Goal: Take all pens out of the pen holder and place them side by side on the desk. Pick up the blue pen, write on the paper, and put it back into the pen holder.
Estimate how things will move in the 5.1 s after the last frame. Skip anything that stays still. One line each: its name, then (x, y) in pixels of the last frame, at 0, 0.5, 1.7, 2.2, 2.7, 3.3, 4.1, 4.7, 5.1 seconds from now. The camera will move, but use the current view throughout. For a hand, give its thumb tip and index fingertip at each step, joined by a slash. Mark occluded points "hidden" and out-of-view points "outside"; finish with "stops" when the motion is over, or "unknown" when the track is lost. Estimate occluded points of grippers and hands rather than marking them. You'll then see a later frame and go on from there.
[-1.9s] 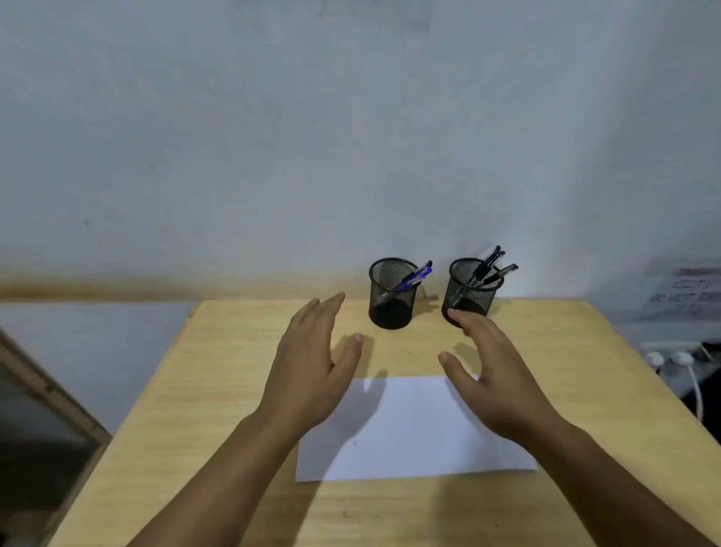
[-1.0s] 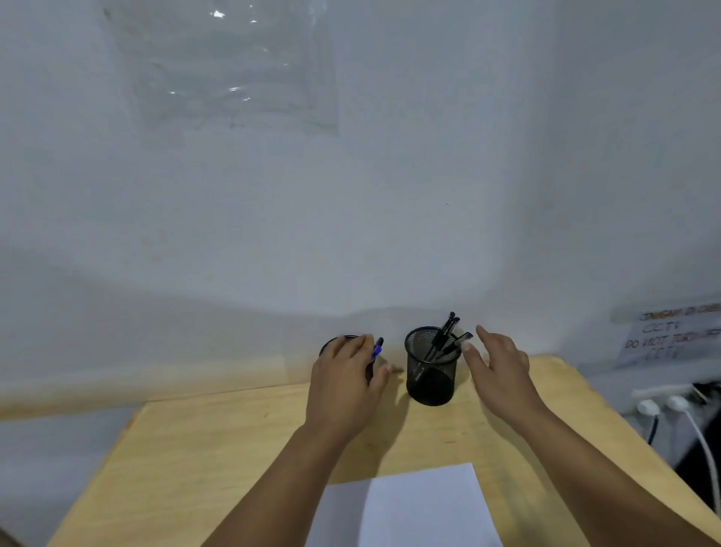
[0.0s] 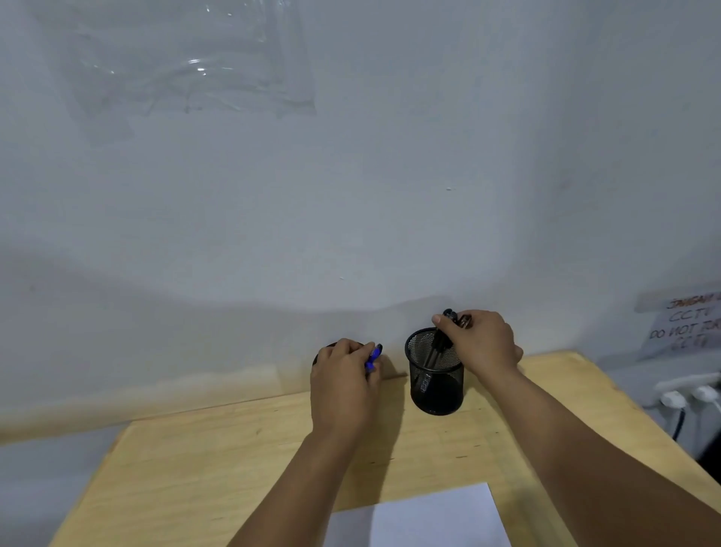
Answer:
blue gel pen: (373, 358) (356, 335) outside outside outside outside outside outside (449, 529)
blue gel pen: (371, 364) (353, 343) outside outside outside stops
bunch of black gel pens: (440, 344) (438, 335) outside outside hidden hidden hidden hidden hidden
left hand: (374, 355)/(377, 348) (363, 328)/(375, 320) outside outside (129, 519)/outside outside outside outside outside
right hand: (435, 309)/(448, 333) (444, 304)/(442, 306) outside outside outside outside outside outside outside

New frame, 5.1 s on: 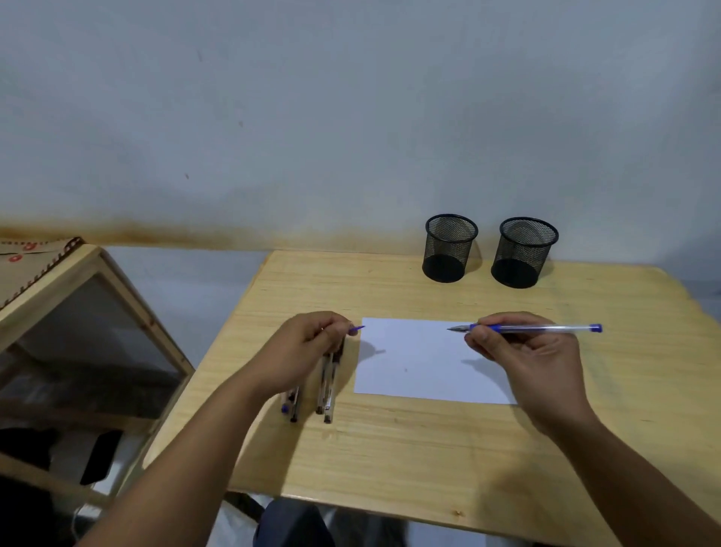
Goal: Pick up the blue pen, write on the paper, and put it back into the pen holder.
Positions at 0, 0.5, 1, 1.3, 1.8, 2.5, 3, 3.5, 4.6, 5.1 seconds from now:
blue gel pen: (527, 329) (488, 340) (486, 343) (503, 346) (502, 334) (430, 310) stops
clear pen cap with blue clip: (355, 329) (354, 304) stops
left hand: (343, 323)/(351, 340) (345, 304)/(355, 306) (354, 305)/(354, 296) (390, 368)/(390, 366) (400, 377)/(400, 365) stops
right hand: (474, 332)/(479, 324) (445, 342)/(448, 341) (448, 346)/(449, 347) (464, 346)/(466, 346) (462, 336)/(464, 329) (401, 316)/(405, 316) stops

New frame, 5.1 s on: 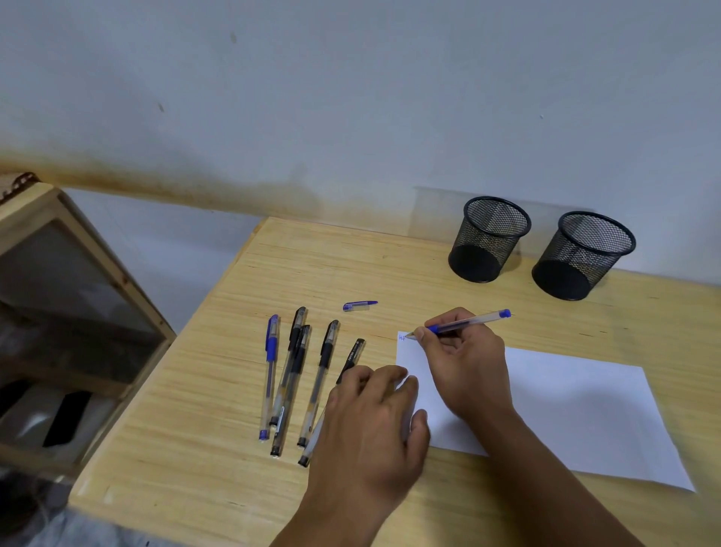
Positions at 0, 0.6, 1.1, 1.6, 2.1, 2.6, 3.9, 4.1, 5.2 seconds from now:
blue gel pen: (460, 325) (460, 326) (493, 318) (565, 383) (635, 433) (647, 432) (612, 458) (613, 470) (580, 246)
clear pen cap with blue clip: (359, 305) (359, 305) (359, 305) (359, 305) (367, 302) (397, 307) (518, 438) (513, 442) hidden
left hand: (420, 413)/(414, 389) (420, 414)/(414, 388) (424, 416)/(421, 391) (426, 392)/(420, 360) (360, 299)/(357, 283) (392, 310)/(395, 307) (521, 440)/(530, 445) (520, 443)/(530, 453) (497, 286)/(473, 261)
right hand: (420, 329)/(426, 332) (419, 332)/(427, 334) (451, 315)/(448, 317) (514, 377)/(509, 381) (578, 421)/(565, 420) (586, 419)/(581, 418) (543, 458)/(550, 443) (552, 475)/(548, 452) (605, 290)/(601, 283)

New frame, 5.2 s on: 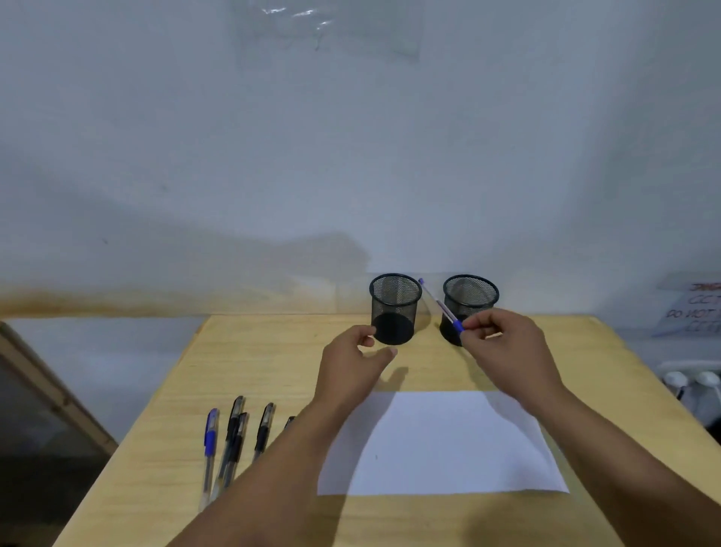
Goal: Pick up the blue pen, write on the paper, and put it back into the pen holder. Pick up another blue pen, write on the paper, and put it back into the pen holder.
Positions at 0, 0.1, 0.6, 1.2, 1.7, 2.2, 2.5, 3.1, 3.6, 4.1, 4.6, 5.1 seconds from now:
blue gel pen: (443, 307) (432, 298) (410, 298) stops
blue gel pen: (210, 458) (210, 458) (210, 458) (210, 458) (210, 458) (190, 480) (179, 482) (291, 492) (380, 513) (390, 489) (398, 470) (393, 442)
clear pen cap with blue clip: hidden hidden hidden hidden hidden hidden hidden (269, 476) (342, 486) (348, 460) (306, 386) (313, 394)
left hand: (395, 347)/(377, 329) (402, 334)/(372, 311) (412, 316)/(384, 298) (363, 331)/(342, 309) (195, 404)/(222, 393) (190, 432)/(205, 416) (177, 447)/(191, 433) (257, 474)/(264, 471) (343, 488)/(347, 477) (339, 458)/(344, 449) (301, 383)/(303, 381) (343, 464)/(340, 432)
right hand: (467, 337)/(461, 333) (463, 313)/(453, 311) (414, 289)/(415, 287) (406, 323)/(409, 308) (227, 458)/(223, 455) (178, 481)/(210, 480) (191, 491)/(202, 500) (304, 496)/(301, 490) (349, 498)/(347, 505) (368, 470)/(354, 475) (385, 435)/(380, 421) (392, 433)/(379, 405)

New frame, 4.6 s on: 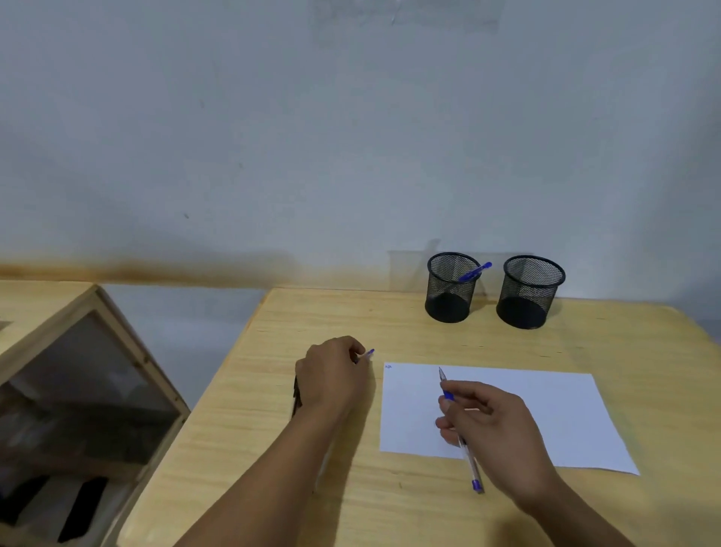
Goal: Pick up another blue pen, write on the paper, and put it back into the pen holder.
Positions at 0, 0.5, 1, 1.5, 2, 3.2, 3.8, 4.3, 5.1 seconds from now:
blue gel pen: (462, 434) (456, 409) (450, 358) (445, 347) (439, 352) (437, 353) (439, 350) (440, 349) (460, 344)
left hand: (361, 351)/(363, 350) (406, 426)/(401, 397) (409, 439)/(402, 419) stops
right hand: (447, 403)/(442, 389) (453, 402)/(440, 375) (419, 359)/(416, 351) (411, 356)/(420, 355) (403, 358)/(413, 361) (404, 360)/(413, 362) (405, 360)/(416, 360) (405, 358)/(416, 359) (425, 345)/(430, 349)

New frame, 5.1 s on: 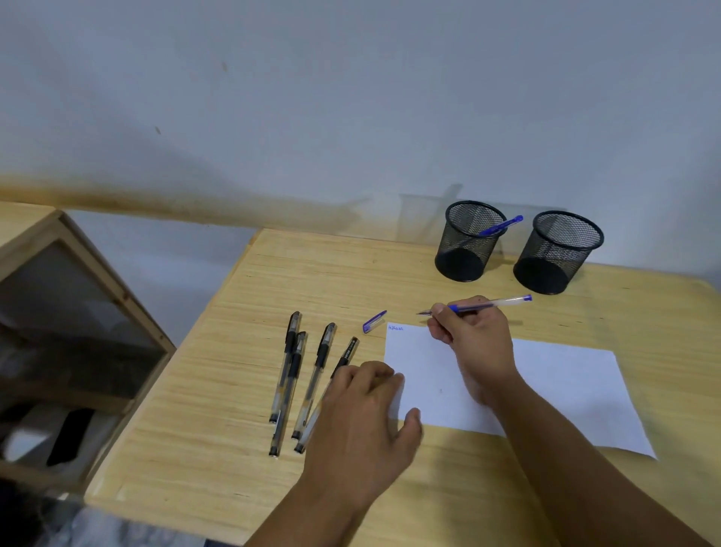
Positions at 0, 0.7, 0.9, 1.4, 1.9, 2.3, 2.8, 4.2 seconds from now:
blue gel pen: (477, 307) (557, 383) (564, 393) (592, 390) (587, 393) (575, 433) (559, 402) (505, 227)
clear pen cap with blue clip: (374, 321) (378, 315) (376, 316) (392, 309) (456, 377) (472, 413) hidden hidden
left hand: (418, 410)/(405, 381) (382, 327)/(387, 331) (371, 314)/(369, 317) (394, 319)/(402, 314) (455, 386)/(471, 380) (475, 420)/(487, 418) (482, 433)/(493, 427) (473, 258)/(447, 235)
right hand: (437, 306)/(442, 310) (499, 382)/(505, 390) (506, 394)/(511, 403) (523, 387)/(528, 385) (505, 397)/(516, 389) (500, 436)/(514, 427) (497, 420)/(511, 404) (499, 221)/(507, 223)

